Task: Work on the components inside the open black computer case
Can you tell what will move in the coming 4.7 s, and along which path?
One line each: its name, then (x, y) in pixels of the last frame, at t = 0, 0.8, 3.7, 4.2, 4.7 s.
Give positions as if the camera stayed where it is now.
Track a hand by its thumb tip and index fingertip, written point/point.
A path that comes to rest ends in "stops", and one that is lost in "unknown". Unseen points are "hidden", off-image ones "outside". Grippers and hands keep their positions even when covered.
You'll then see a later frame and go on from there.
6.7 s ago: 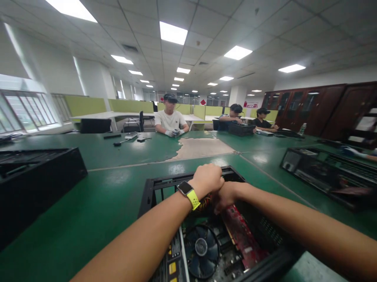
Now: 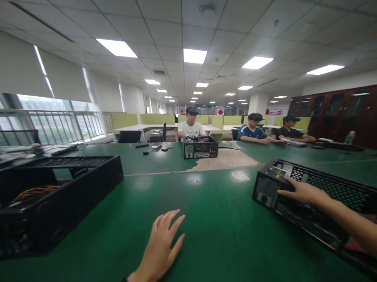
open black computer case with red card: hidden (296, 258) (244, 264) (254, 280) (231, 181)
left hand: (180, 235)/(185, 216) (225, 222)/(225, 212) (234, 250)/(236, 241) (245, 263)/(240, 249) unknown

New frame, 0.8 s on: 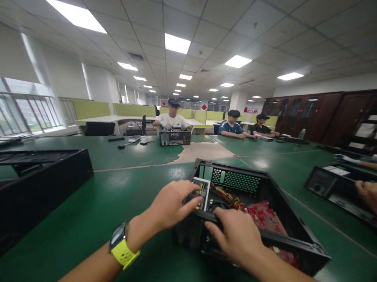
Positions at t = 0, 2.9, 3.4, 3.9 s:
open black computer case with red card: (244, 218) (213, 236) (214, 239) (205, 169)
left hand: (197, 202)/(199, 194) (207, 228)/(210, 221) (211, 232)/(209, 223) unknown
right hand: (211, 223)/(216, 223) (225, 226)/(217, 217) (229, 237)/(223, 226) (215, 191)/(215, 171)

